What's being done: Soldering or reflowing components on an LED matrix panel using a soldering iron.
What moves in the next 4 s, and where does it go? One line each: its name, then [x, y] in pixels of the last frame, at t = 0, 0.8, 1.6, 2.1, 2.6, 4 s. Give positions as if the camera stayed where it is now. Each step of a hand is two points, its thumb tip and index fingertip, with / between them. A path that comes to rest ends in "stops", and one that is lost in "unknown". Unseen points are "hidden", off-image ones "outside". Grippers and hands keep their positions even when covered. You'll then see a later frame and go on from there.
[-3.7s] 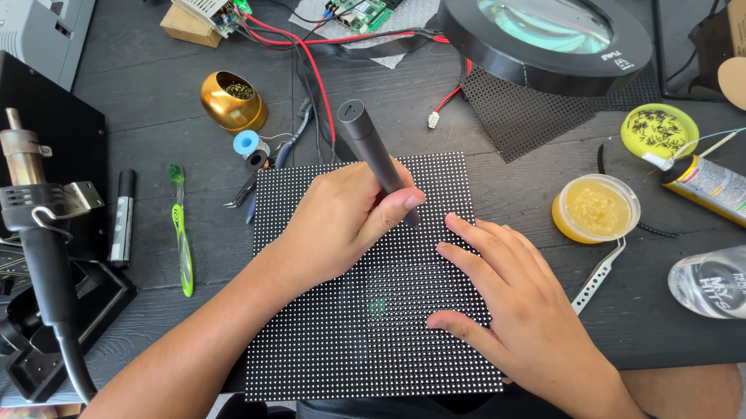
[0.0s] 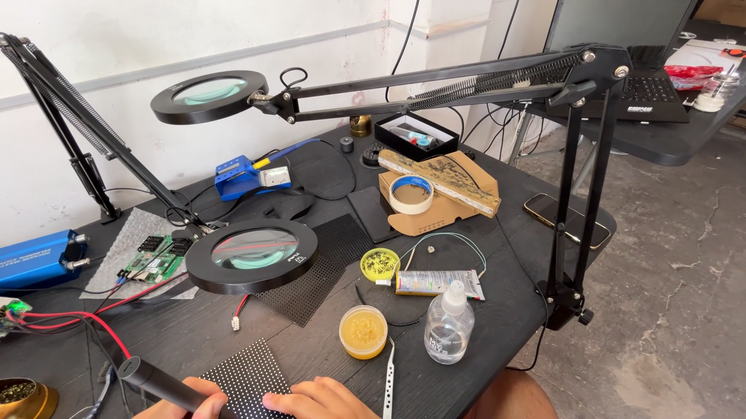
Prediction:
dark gray pen-shaped electric screwdriver: [177, 392] [157, 389] [130, 385] [131, 385] [167, 370] [189, 346]
left hand: [220, 396]/[219, 413] [200, 394]/[201, 407] [167, 388]/[170, 383] [168, 389]/[172, 384] [196, 385]/[197, 385] [216, 356]/[226, 376]
right hand: outside/[269, 399] outside outside outside outside [273, 384]/[267, 370]

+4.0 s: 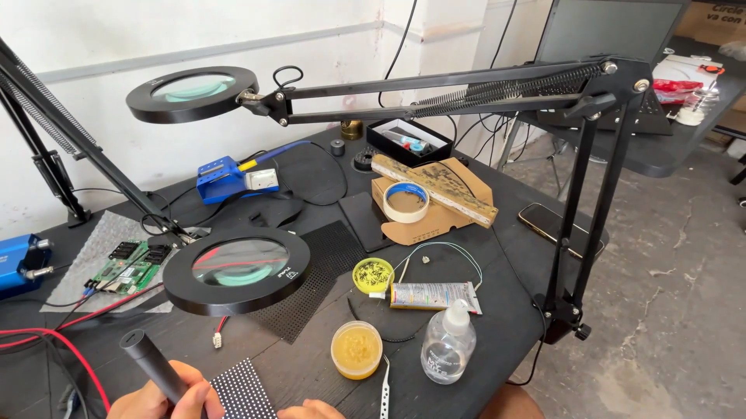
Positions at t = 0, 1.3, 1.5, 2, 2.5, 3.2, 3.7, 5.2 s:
dark gray pen-shaped electric screwdriver: [167, 377] [166, 386] [165, 387] [162, 389] [165, 389] [113, 376] [110, 383] [162, 379]
left hand: [198, 388]/[209, 411] [198, 390]/outside [200, 391]/[212, 415] [199, 392]/outside [198, 397]/outside [154, 382]/[153, 386] [146, 390]/[152, 393] [190, 390]/[197, 404]
right hand: outside/[257, 404] outside outside outside outside outside outside outside

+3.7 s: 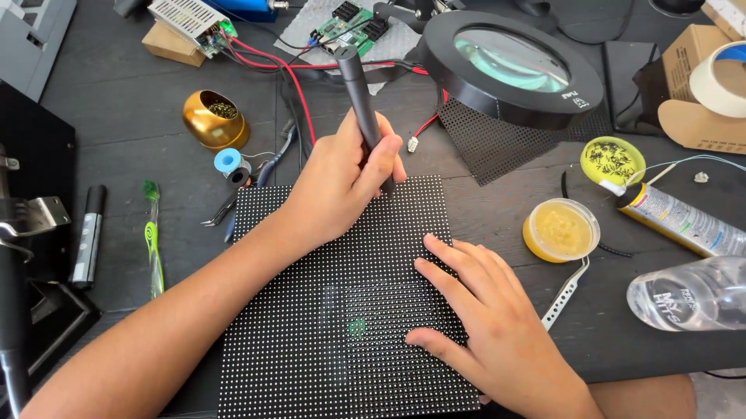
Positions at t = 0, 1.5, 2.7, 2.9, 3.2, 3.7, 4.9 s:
dark gray pen-shaped electric screwdriver: [366, 119] [394, 143] [386, 143] stops
left hand: [396, 143]/[392, 150] [416, 169]/[411, 186] [406, 169]/[403, 188] stops
right hand: [409, 338]/[417, 263] [449, 300]/[430, 274] [436, 277]/[435, 254] [438, 277]/[435, 254] [432, 273]/[443, 249] [435, 274]/[435, 258] [440, 279]/[432, 265]

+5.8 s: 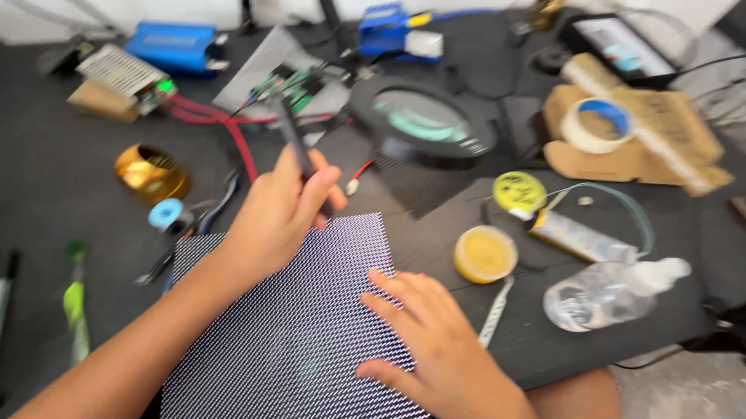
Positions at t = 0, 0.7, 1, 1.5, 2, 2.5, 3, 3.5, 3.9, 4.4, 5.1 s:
dark gray pen-shaped electric screwdriver: [302, 156] [300, 150] [308, 154] [297, 150] [301, 151] [316, 167] [318, 167] [315, 166] [313, 167] stops
left hand: [331, 174]/[328, 182] [324, 174]/[327, 169] [328, 177]/[332, 176] [319, 171]/[323, 175] [323, 172]/[326, 173] [338, 189]/[336, 196] [341, 186]/[340, 198] [339, 184]/[340, 201] stops
right hand: [358, 372]/[363, 300] [352, 370]/[355, 298] [351, 370]/[354, 298] [351, 370]/[354, 298] [350, 373]/[353, 300] [389, 326]/[373, 308] [393, 317]/[375, 296] [396, 316]/[382, 280] stops

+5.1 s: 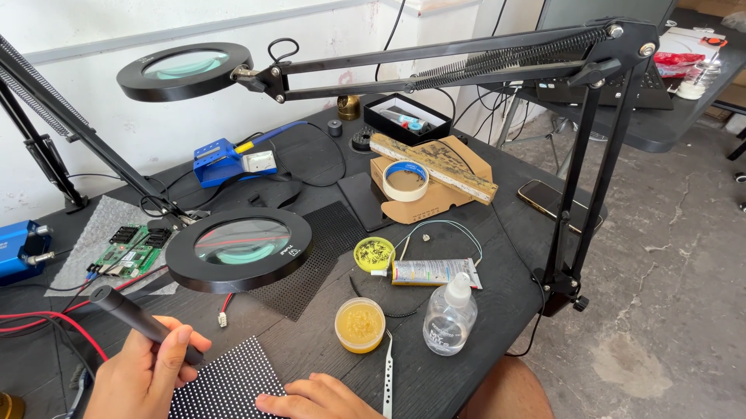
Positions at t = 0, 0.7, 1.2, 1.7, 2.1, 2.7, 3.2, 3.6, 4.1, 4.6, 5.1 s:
dark gray pen-shaped electric screwdriver: [148, 326] [148, 327] [150, 328] [150, 328] [150, 328] [150, 328] [148, 328] [148, 325] [159, 329] [185, 344] [188, 346]
left hand: [183, 330]/[198, 345] [184, 331]/[199, 345] [184, 332]/[199, 347] [185, 334]/[198, 346] [185, 334]/[199, 346] [184, 334]/[200, 346] [184, 334]/[198, 344] [187, 338]/[197, 345] [189, 343]/[205, 350] [209, 354]/[207, 356] [208, 354]/[205, 357]

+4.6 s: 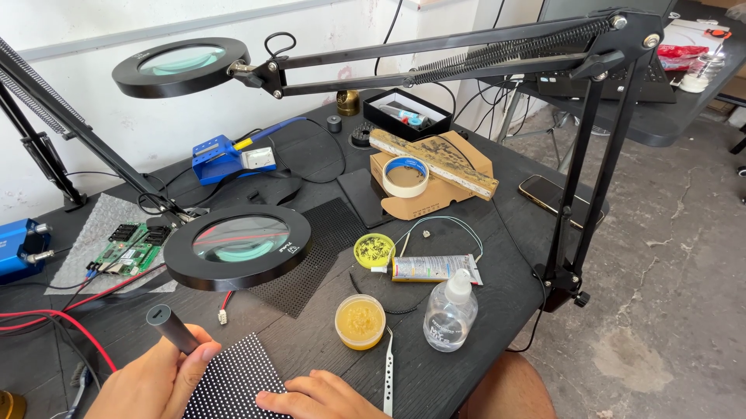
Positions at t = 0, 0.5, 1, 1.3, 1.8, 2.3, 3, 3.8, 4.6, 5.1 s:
dark gray pen-shaped electric screwdriver: [184, 340] [187, 342] [190, 342] [190, 342] [186, 343] [197, 314] [192, 312] [184, 305] [152, 299] [158, 294]
left hand: [208, 350]/[207, 351] [208, 349]/[205, 352] [208, 352]/[204, 350] [207, 353]/[206, 350] [205, 351]/[206, 344] [225, 330]/[238, 327] [228, 325]/[233, 324] [208, 313]/[207, 301] [173, 308]/[182, 313] [183, 309]/[189, 309]
right hand: outside/[264, 398] outside/[263, 399] outside/[264, 408] outside/[264, 405] outside/[263, 399] [284, 412]/[263, 400] [282, 412]/[262, 394] outside/[261, 416] outside outside

